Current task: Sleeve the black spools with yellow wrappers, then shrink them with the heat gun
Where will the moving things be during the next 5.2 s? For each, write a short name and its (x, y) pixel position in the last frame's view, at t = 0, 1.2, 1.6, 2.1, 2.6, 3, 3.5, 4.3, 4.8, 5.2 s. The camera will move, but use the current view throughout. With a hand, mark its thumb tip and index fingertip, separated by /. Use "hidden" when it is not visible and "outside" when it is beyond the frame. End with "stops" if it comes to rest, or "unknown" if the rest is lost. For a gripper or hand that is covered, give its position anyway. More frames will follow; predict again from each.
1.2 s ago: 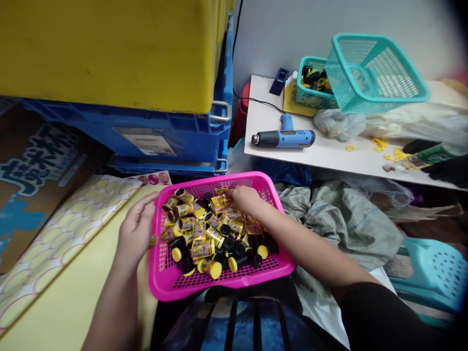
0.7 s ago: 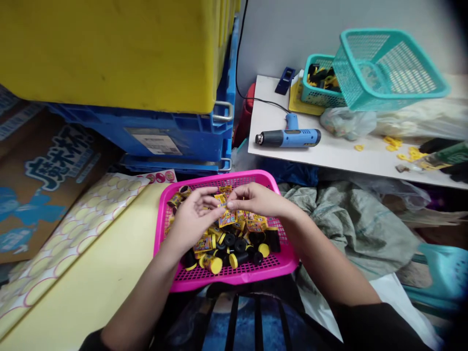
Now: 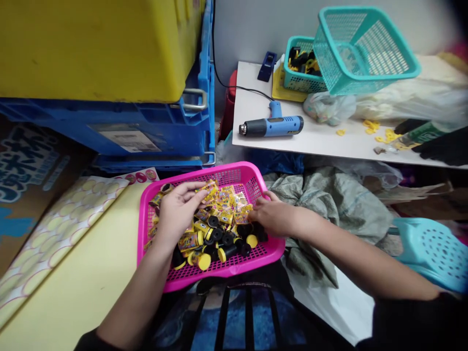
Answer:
black spool with yellow cap: (260, 231) (205, 216) (210, 212) (207, 198) (210, 205) (211, 206) (231, 175) (212, 195) (217, 199) (216, 206)
yellow printed wrapper: (209, 188) (202, 182) (205, 180) (187, 186) (203, 180) (208, 183) (204, 190) (206, 197) (212, 201) (211, 206)
left hand: (211, 190)/(203, 183) (195, 176)/(198, 180) (196, 180)/(196, 185) (183, 180)/(186, 181) (200, 178)/(197, 188) (202, 180)/(203, 189) (194, 193)/(194, 186) (215, 201)/(209, 188) (223, 205)/(216, 193) (228, 215)/(222, 197)
right hand: (262, 224)/(253, 222) (206, 236)/(195, 203) (206, 226)/(203, 202) (210, 207)/(201, 185) (215, 193)/(212, 200) (208, 208)/(208, 201) (240, 174)/(236, 169) (219, 196)/(218, 185) (225, 191)/(215, 190) (228, 200)/(209, 188)

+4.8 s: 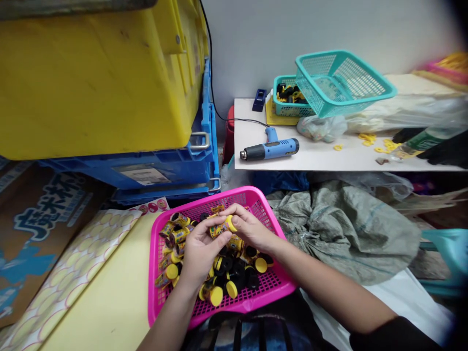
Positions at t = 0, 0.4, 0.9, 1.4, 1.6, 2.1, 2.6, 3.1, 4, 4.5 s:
black spool with yellow cap: (224, 227) (223, 235) (233, 205) (248, 200) (243, 208) (218, 211) (213, 207) (220, 206) (215, 210) hidden
yellow printed wrapper: (219, 229) (218, 235) (231, 205) (246, 199) (241, 208) (215, 211) (211, 208) (218, 208) (209, 210) hidden
left hand: (230, 232)/(222, 220) (235, 243)/(227, 225) (245, 213)/(241, 196) (259, 207)/(254, 194) (253, 215)/(250, 201) (229, 215)/(226, 204) (214, 202)/(217, 196) (210, 205)/(216, 202) (217, 208)/(216, 203) (182, 231)/(185, 220)
right hand: (231, 219)/(221, 217) (233, 228)/(215, 216) (248, 202)/(234, 190) (262, 198)/(244, 192) (255, 207)/(240, 199) (229, 211)/(214, 199) (220, 206)/(215, 194) (222, 219)/(224, 198) (240, 181)/(223, 192) unknown

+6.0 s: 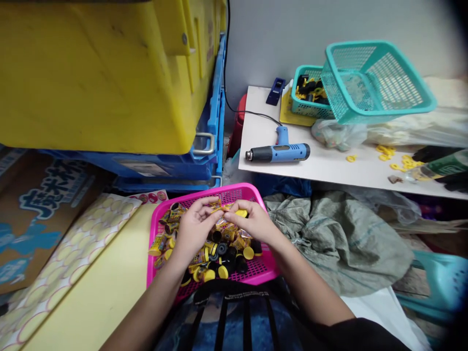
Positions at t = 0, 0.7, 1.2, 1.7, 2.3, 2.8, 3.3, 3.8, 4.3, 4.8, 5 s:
black spool with yellow cap: (241, 214) (258, 205) (265, 210) (259, 210) (247, 217) (248, 210) (237, 215) (235, 203) (231, 213) (226, 217) (224, 221)
yellow printed wrapper: hidden hidden hidden hidden (226, 214) (227, 211) (218, 208) (219, 213) (216, 216) (215, 219) (217, 222)
left hand: (223, 212)/(218, 202) (244, 223)/(243, 221) (227, 217)/(227, 212) (239, 214)/(240, 215) (217, 216)/(225, 218) (224, 220)/(219, 196) (222, 210)/(215, 201) (215, 215)/(215, 207) (213, 214)/(216, 206) (225, 223)/(223, 208) (229, 226)/(227, 212)
right hand: (225, 214)/(230, 219) (256, 196)/(251, 192) (259, 198)/(255, 202) (254, 198)/(251, 203) (233, 215)/(235, 219) (235, 205)/(235, 212) (232, 206)/(230, 207) (243, 201)/(240, 194) (236, 213)/(234, 205) (230, 221)/(226, 206) (234, 213)/(217, 208)

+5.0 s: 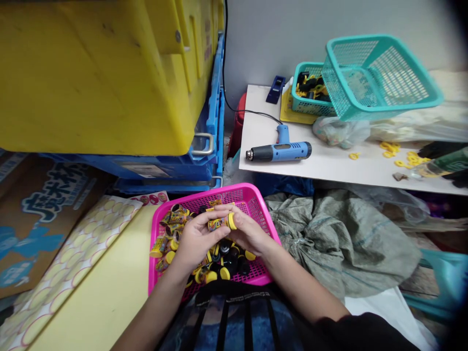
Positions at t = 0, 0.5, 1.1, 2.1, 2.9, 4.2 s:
black spool with yellow cap: (224, 222) (220, 227) (216, 229) (215, 233) (172, 236) hidden
yellow printed wrapper: (218, 223) (215, 227) (211, 230) (212, 234) (170, 236) hidden
black spool with yellow cap: hidden hidden hidden hidden (254, 252) (246, 209)
left hand: (230, 227)/(228, 213) (229, 234)/(224, 217) (220, 232)/(221, 218) (226, 236)/(222, 223) (173, 237)/(173, 231) (229, 218)/(227, 210)
right hand: (235, 214)/(217, 209) (234, 218)/(216, 214) (223, 219)/(213, 216) (224, 224)/(213, 217) (252, 239)/(251, 241) (232, 214)/(230, 210)

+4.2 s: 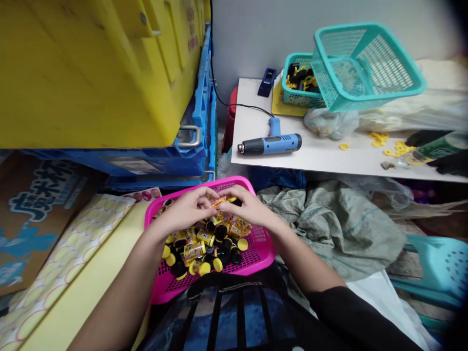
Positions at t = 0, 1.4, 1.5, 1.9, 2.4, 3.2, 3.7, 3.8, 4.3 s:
black spool with yellow cap: (234, 200) (220, 202) (219, 205) (220, 204) (243, 191) (266, 191) (246, 210) (244, 209) (237, 213)
yellow printed wrapper: (218, 203) (204, 205) (205, 207) (207, 210) hidden hidden hidden hidden hidden
yellow printed wrapper: hidden hidden hidden hidden hidden (244, 220) (222, 208) (221, 208) (210, 205)
left hand: (219, 209)/(217, 202) (199, 202)/(203, 198) (198, 201)/(203, 198) (200, 202)/(206, 199) (247, 245)/(244, 239) (243, 211)/(242, 212) (217, 202)/(213, 201) (216, 200)/(211, 200) (206, 216)/(211, 220)
right hand: (221, 205)/(220, 201) (226, 193)/(228, 198) (224, 197)/(227, 200) (224, 198)/(228, 198) (246, 197)/(250, 187) (274, 188)/(269, 190) (235, 201)/(234, 202) (229, 204)/(233, 207) (222, 201)/(220, 209)

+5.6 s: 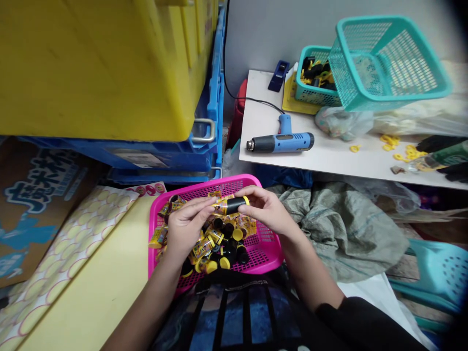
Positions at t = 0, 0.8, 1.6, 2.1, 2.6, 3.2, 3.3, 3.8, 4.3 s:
black spool with yellow cap: (236, 205) (225, 214) (222, 213) (223, 214) (222, 221) (219, 217) (221, 221) hidden hidden
yellow printed wrapper: (220, 207) (219, 216) (219, 214) (219, 216) (218, 221) (211, 219) (213, 223) hidden hidden
black spool with yellow cap: hidden hidden hidden hidden hidden hidden hidden (238, 234) (272, 193)
left hand: (213, 206)/(215, 199) (231, 224)/(225, 208) (232, 217)/(229, 201) (212, 214)/(217, 207) (233, 226)/(229, 211) (220, 216)/(224, 208) (217, 218)/(220, 210) (203, 221)/(205, 210) (245, 218)/(245, 221)
right hand: (238, 209)/(236, 197) (236, 210)/(223, 202) (233, 205)/(222, 198) (231, 223)/(228, 202) (233, 214)/(215, 207) (245, 200)/(222, 201) (249, 195)/(234, 195) (241, 243)/(233, 230) (270, 196)/(271, 187)

